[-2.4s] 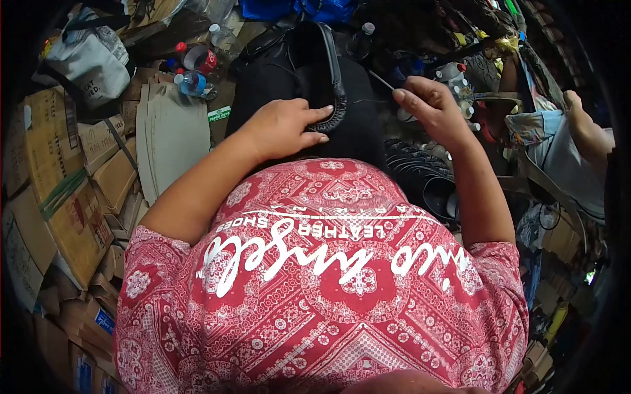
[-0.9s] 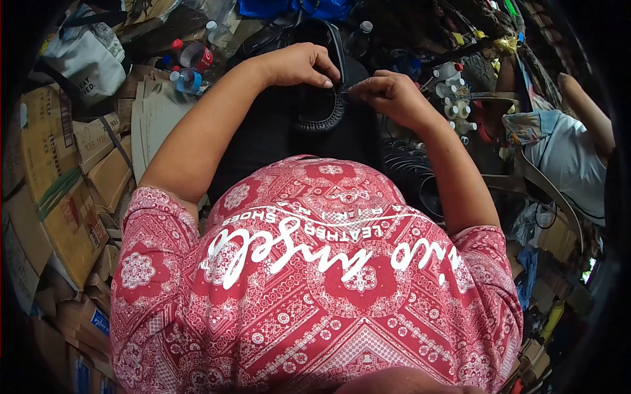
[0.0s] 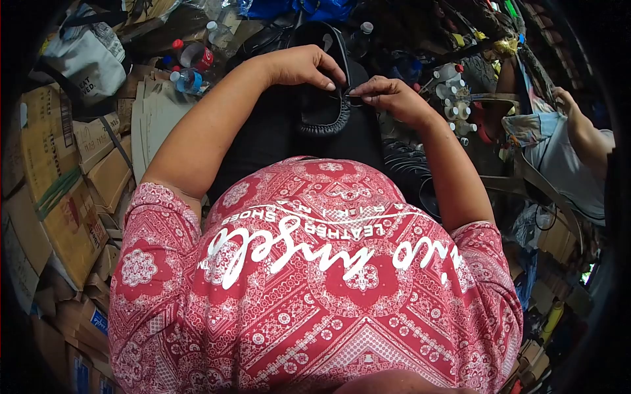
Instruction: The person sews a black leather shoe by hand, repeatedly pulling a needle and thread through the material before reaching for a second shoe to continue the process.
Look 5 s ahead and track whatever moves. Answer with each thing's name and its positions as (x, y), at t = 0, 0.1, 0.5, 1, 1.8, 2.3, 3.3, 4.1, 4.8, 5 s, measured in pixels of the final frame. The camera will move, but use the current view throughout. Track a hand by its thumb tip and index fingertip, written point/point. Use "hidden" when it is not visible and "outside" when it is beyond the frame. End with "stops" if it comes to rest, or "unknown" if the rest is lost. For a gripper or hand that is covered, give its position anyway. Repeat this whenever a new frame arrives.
sewing needle with thread: (352, 96) (350, 95) (351, 94) (338, 98) (281, 92) (322, 97) (326, 99) (340, 97) (373, 94) (370, 78)
left hand: (331, 90)/(340, 84) (331, 91)/(340, 85) (332, 92)/(341, 85) (337, 94)/(343, 84) (264, 97)/(272, 85) (306, 102)/(317, 94) (314, 107)/(319, 94) (308, 105)/(307, 99) (321, 101)/(322, 97) (321, 101)/(322, 98)
right hand: (364, 103)/(352, 96) (363, 104)/(351, 96) (368, 95)/(357, 92) (355, 103)/(351, 97) (355, 109)/(343, 101) (361, 99)/(345, 95) (354, 105)/(343, 93) (353, 102)/(352, 99) (375, 95)/(378, 93) (372, 76)/(375, 70)

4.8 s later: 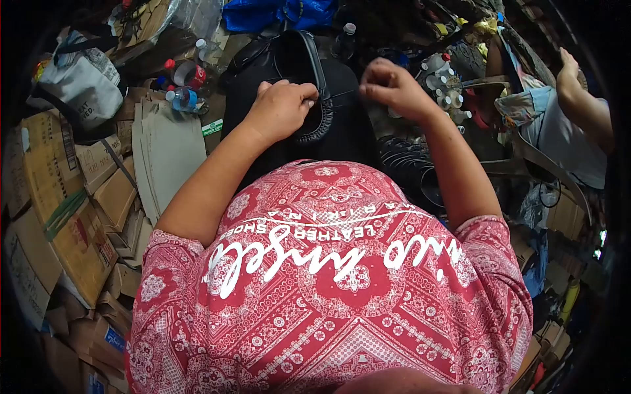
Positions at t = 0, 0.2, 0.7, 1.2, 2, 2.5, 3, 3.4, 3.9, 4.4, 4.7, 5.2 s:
sewing needle with thread: (359, 90) (355, 75) (330, 94) (347, 65) (347, 83) (331, 96) (330, 98) (324, 101) (336, 97) (348, 93) (372, 74) (342, 98)
left hand: (310, 103)/(311, 99) (310, 103)/(310, 100) (296, 108)/(302, 103) (290, 88)/(288, 90) (292, 93)/(288, 64) (320, 95)/(315, 80) (315, 99)/(320, 85) (311, 104)/(323, 89) (311, 96)/(314, 85) (282, 129)/(286, 104) (266, 126)/(272, 106) (254, 80)/(254, 74)
right hand: (360, 90)/(364, 88) (357, 73)/(359, 67) (343, 96)/(336, 93) (371, 46)/(361, 47) (360, 89)/(354, 81) (345, 97)/(338, 93) (340, 103)/(334, 98) (345, 104)/(333, 101) (336, 101)/(331, 101) (349, 93)/(351, 99) (386, 72)/(371, 70) (347, 101)/(364, 102)

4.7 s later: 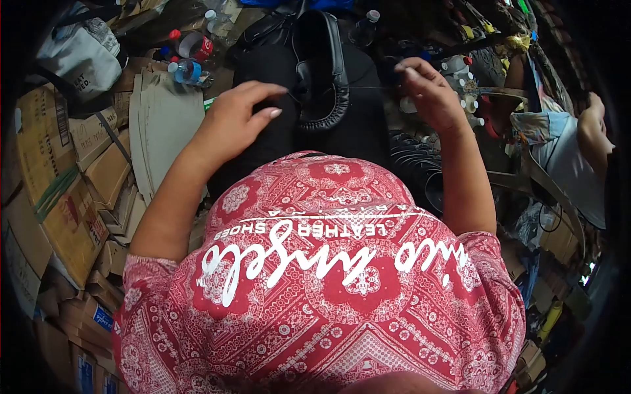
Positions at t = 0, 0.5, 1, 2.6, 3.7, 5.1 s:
sewing needle with thread: (396, 72) (358, 91) (367, 98) hidden hidden (324, 103)
left hand: (273, 114)/(281, 92) (265, 61)/(266, 54) (270, 29)/(271, 56) (347, 86)/(332, 42) (182, 133)/(167, 121) (316, 77)/(329, 68)
right hand: (413, 72)/(396, 67) (364, 95)/(381, 99) (370, 104)/(387, 109) (359, 108)/(362, 104) (447, 91)/(440, 74) (333, 122)/(329, 101)

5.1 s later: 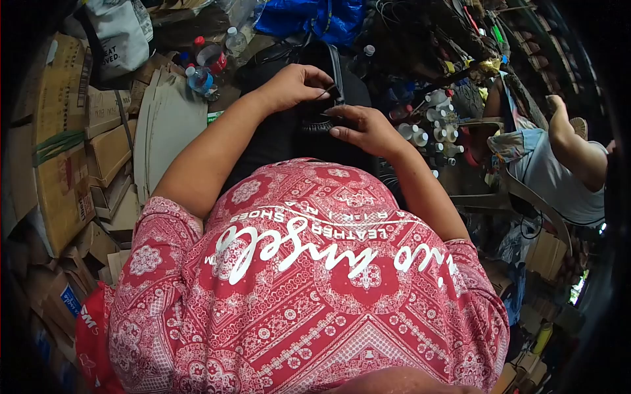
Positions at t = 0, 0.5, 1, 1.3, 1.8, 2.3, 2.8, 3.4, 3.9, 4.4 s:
sewing needle with thread: (326, 115) (339, 95) (345, 91) (345, 95) (342, 96) (333, 90) (399, 64) (417, 140) (356, 96) (355, 101)
left hand: (322, 93)/(332, 87) (326, 96)/(329, 91) (326, 88)/(324, 85) (324, 88)/(323, 84) (324, 93)/(326, 86) (322, 92)/(327, 86) (324, 89)/(329, 83) (333, 98)/(337, 92) (335, 106)/(338, 76) (336, 106)/(338, 87)
right hand: (333, 132)/(330, 115) (337, 102)/(339, 94) (359, 98)/(355, 96) (354, 105)/(351, 99) (349, 106)/(348, 97) (338, 89)/(338, 93) (410, 54)/(405, 55) (428, 153)/(421, 144) (367, 103)/(363, 98) (366, 106)/(360, 99)

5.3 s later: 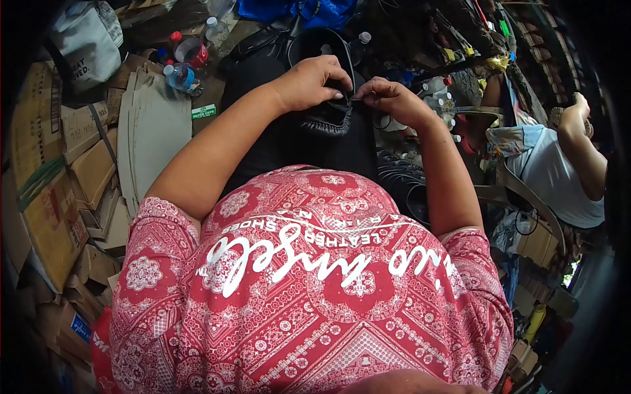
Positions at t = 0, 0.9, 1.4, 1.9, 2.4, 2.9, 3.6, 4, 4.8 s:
sewing needle with thread: (355, 99) (348, 101) (335, 100) (338, 101) (348, 101) (344, 100) (346, 99) (338, 96) (224, 64)
small black leather tab: hidden hidden hidden (325, 97) (338, 93) (336, 90) (336, 90) hidden hidden
left hand: (336, 96)/(348, 89) (330, 96)/(343, 90) (314, 74)/(324, 61) (314, 108)/(326, 99) (327, 90)/(325, 87) (327, 93)/(324, 86) (327, 91)/(322, 82) (328, 94)/(326, 85) (97, 42)/(170, 27)
right hand: (366, 101)/(356, 97) (358, 105)/(350, 102) (355, 108)/(346, 101) (357, 108)/(348, 101) (355, 108)/(347, 100) (355, 106)/(346, 99) (357, 105)/(347, 99) (348, 101)/(343, 94) (355, 109)/(346, 99)

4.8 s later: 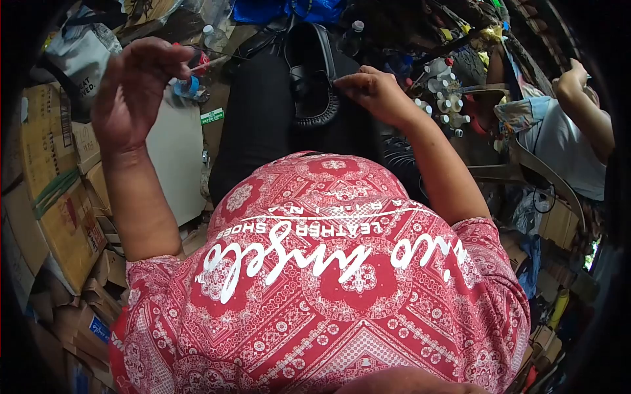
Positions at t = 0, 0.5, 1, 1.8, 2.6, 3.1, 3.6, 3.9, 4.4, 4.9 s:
sewing needle with thread: (208, 64) (137, 32) (307, 89) (319, 86) (322, 83) (325, 85) (327, 84) (341, 82) (365, 79) hidden
left hand: (98, 60)/(157, 40) (120, 36)/(129, 20) (288, 91)/(297, 84) (301, 87)/(310, 80) (303, 87)/(313, 80) (312, 89)/(307, 77) (314, 86)/(313, 80) (297, 85)/(300, 79) (316, 87)/(314, 83) (316, 85)/(315, 82)
right hand: (349, 93)/(339, 85) (349, 101)/(339, 89) (355, 91)/(340, 82) (347, 83)/(335, 82) (348, 93)/(334, 84) (339, 90)/(331, 81) (333, 91)/(336, 86) (347, 87)/(349, 85) (372, 78)/(375, 73) (349, 85)/(345, 81)

